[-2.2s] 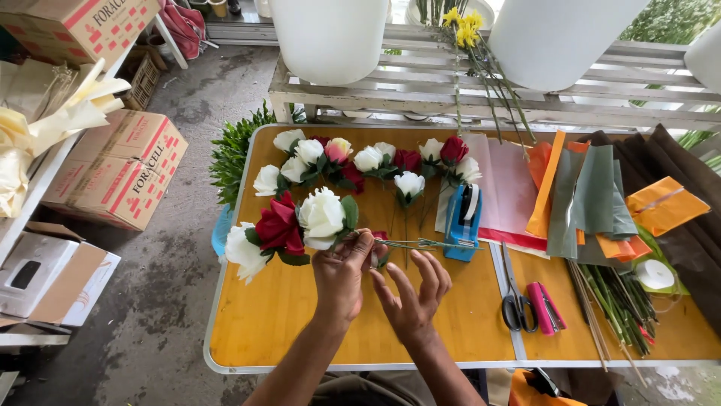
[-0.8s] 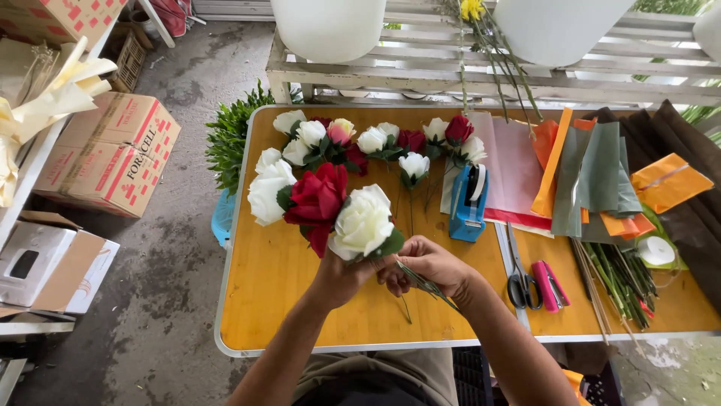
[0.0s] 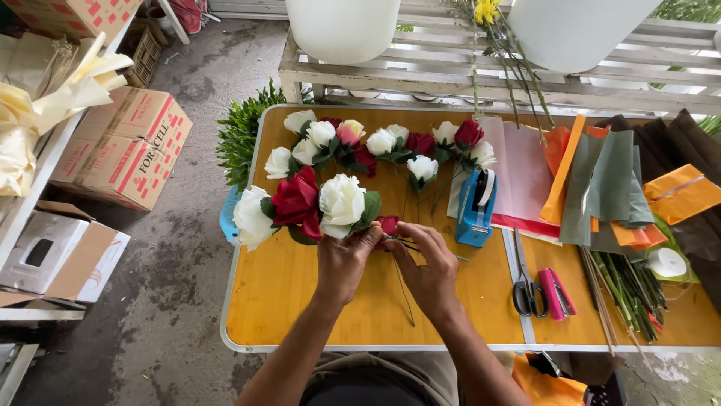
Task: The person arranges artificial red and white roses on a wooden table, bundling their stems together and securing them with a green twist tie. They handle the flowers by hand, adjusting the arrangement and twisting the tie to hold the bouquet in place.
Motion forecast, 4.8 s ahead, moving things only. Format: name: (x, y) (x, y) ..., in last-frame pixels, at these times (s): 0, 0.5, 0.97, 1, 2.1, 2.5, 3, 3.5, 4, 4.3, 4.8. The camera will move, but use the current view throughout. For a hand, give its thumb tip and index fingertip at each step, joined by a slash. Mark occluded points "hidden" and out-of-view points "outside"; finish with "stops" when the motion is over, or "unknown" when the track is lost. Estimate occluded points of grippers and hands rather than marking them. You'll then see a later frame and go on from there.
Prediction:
bouquet of red and white roses: (302, 206) (315, 207) (337, 206) (338, 205) (327, 211) (304, 195) (347, 188) (359, 183) (342, 182) (326, 184) (324, 182)
left hand: (382, 222)/(376, 217) (389, 237)/(385, 235) (403, 254)/(401, 253) (404, 256)/(402, 255) (367, 266)/(367, 260) (342, 260)/(339, 251) (359, 269)/(356, 272) (364, 271)/(371, 264) (362, 271)/(362, 265) (362, 269)/(358, 269) (348, 263)/(349, 252)
right hand: (390, 240)/(398, 224) (400, 240)/(405, 237) (395, 262)/(393, 247) (395, 263)/(391, 247) (372, 279)/(383, 257) (356, 303)/(352, 292) (362, 298)/(355, 291) (363, 295)/(358, 288) (354, 297)/(354, 280) (356, 298)/(352, 285) (354, 299)/(342, 292)

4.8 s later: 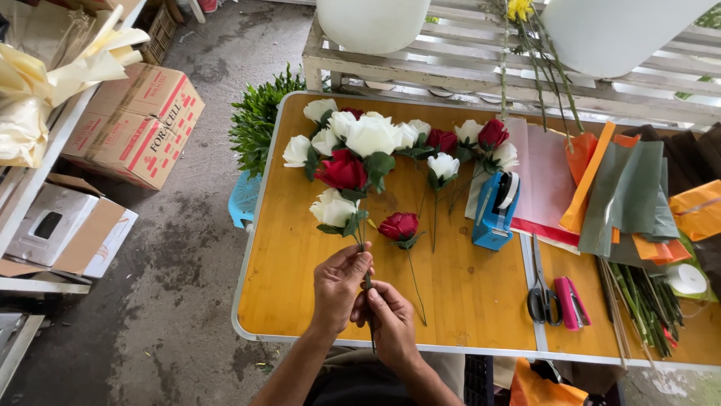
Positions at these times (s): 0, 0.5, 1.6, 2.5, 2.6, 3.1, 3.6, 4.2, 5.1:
bouquet of red and white roses: (348, 173) (353, 181) (325, 184) (283, 194) (289, 192) (302, 191) (331, 162) (316, 168) (296, 194)
white artificial rose: (443, 166) (443, 166) (458, 169) (467, 199) (466, 199) (469, 196) (411, 165) (371, 173) (454, 194)
left hand: (369, 257)/(370, 245) (371, 258)/(372, 250) (350, 262)/(350, 250) (321, 267)/(322, 257) (327, 268)/(328, 257) (338, 268)/(339, 256) (366, 249)/(368, 235) (345, 246)/(348, 235) (325, 264)/(326, 253)
right hand: (371, 293)/(360, 285) (372, 292)/(361, 292) (445, 224)/(444, 225) (444, 264)/(445, 260) (443, 265)/(445, 260) (446, 263)/(449, 258) (391, 264)/(393, 248) (351, 259)/(353, 245) (444, 254)/(451, 244)

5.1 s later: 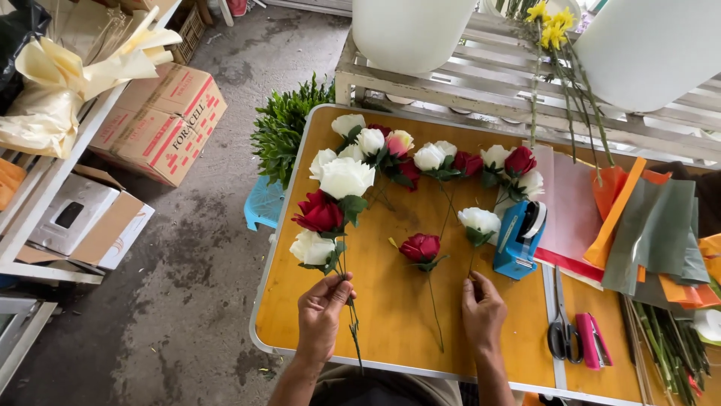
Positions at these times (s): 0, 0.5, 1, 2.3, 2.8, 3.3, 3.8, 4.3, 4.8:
bouquet of red and white roses: (324, 213) (312, 214) (282, 238) (363, 195) (384, 212) (389, 201) (408, 202) (412, 203) (415, 208)
red artificial rose: (420, 248) (420, 248) (420, 248) (414, 250) (448, 232) (449, 219) (461, 214) (464, 217) (464, 223)
left hand: (349, 286)/(350, 275) (341, 286)/(343, 276) (317, 306)/(319, 298) (392, 282)/(392, 276) (408, 300)/(413, 292) (408, 286)/(411, 273) (415, 286)/(419, 289) stops
right hand: (466, 282)/(472, 272) (430, 230)/(431, 221) (423, 222)/(423, 213) (411, 313)/(408, 304) (422, 301)/(420, 286) (419, 286)/(417, 270) (421, 278)/(418, 262) (419, 280)/(416, 267) (418, 285)/(415, 272)

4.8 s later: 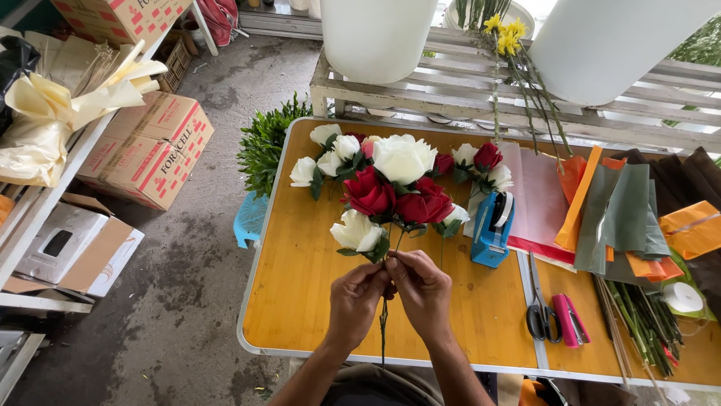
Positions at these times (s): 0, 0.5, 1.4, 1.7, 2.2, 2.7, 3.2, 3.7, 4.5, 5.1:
bouquet of red and white roses: (382, 196) (389, 197) (394, 203) (391, 205) (377, 212) (357, 212) (350, 206) (361, 187) (335, 173) (362, 169)
red artificial rose: (425, 204) (430, 210) (434, 217) (426, 218) (411, 223) (388, 218) (385, 210) (398, 191) (372, 170) (402, 167)
white artificial rose: (456, 214) (456, 214) (456, 214) (456, 214) (456, 214) (456, 214) (456, 214) (451, 208) (415, 213) (419, 205)
left hand: (388, 275)/(395, 269) (386, 278)/(394, 266) (393, 288)/(402, 289) (388, 294)/(393, 292) (375, 294)/(380, 294) (370, 292)/(375, 293) (368, 286)/(370, 282) (379, 269)/(382, 263) (367, 255)/(370, 244) (388, 256)/(390, 244)
right hand: (389, 266)/(386, 255) (389, 267)/(387, 259) (394, 268)/(387, 270) (388, 270)/(383, 276) (375, 274)/(365, 271) (364, 272)/(356, 274) (432, 257)/(442, 247) (444, 269)/(454, 255) (409, 299)/(411, 279) (405, 286)/(407, 268)

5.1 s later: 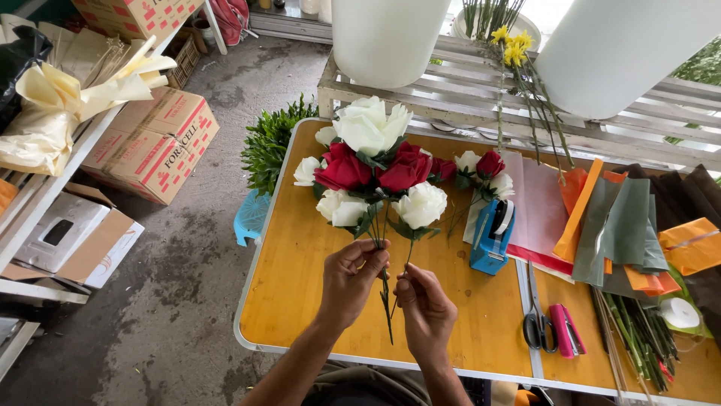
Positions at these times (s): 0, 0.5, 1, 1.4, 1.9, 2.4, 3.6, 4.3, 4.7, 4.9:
bouquet of red and white roses: (365, 168) (366, 164) (366, 173) (353, 167) (352, 172) (357, 171) (343, 171) (374, 173) (382, 175) (387, 180)
red artificial rose: (404, 168) (403, 162) (405, 169) (391, 162) (394, 168) (397, 168) (382, 165) (413, 172) (416, 174) (421, 179)
white artificial rose: (420, 205) (416, 198) (414, 202) (410, 206) (431, 208) (428, 214) (446, 202) (440, 212) stops
left hand: (387, 255)/(389, 244) (389, 249)/(390, 238) (389, 253)/(391, 244) (384, 250)/(387, 242) (388, 255)/(391, 247) (389, 257)/(392, 248) (382, 252)/(385, 245) (397, 258)/(400, 250) stops
right hand: (402, 287)/(405, 269) (393, 273)/(396, 254) (392, 273)/(393, 255) (400, 280)/(405, 264) (413, 282)/(419, 268) (414, 291)/(418, 277) (423, 281)/(421, 264) (402, 278)/(406, 261) stops

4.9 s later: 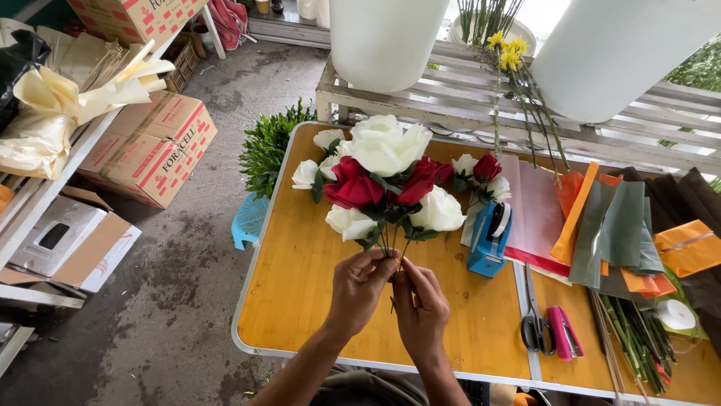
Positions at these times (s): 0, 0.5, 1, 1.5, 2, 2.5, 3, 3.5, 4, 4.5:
bouquet of red and white roses: (384, 183) (388, 186) (391, 185) (388, 181) (390, 179) (371, 183) (378, 190) (388, 199) (377, 201) (359, 188)
red artificial rose: (418, 182) (422, 185) (425, 184) (415, 180) (414, 179) (394, 181) (402, 190) (416, 202) (398, 201) (383, 184)
white artificial rose: (437, 211) (440, 214) (439, 213) (434, 208) (427, 203) (413, 202) (422, 214) (430, 227) (416, 223) (403, 203)
left hand: (395, 262)/(400, 255) (395, 262)/(399, 255) (395, 262)/(399, 254) (391, 262)/(397, 255) (395, 262)/(399, 253) (389, 260)/(389, 264) (392, 271)/(395, 263) (395, 282)/(401, 276) (392, 283)/(394, 279) (386, 260)/(387, 259)
right hand: (399, 279)/(402, 258) (397, 278)/(400, 258) (396, 276)/(400, 256) (394, 274)/(398, 253) (396, 277)/(397, 253) (388, 283)/(398, 255) (399, 278)/(400, 262) (401, 268)/(395, 272) (394, 264)/(387, 263) (382, 283)/(380, 274)

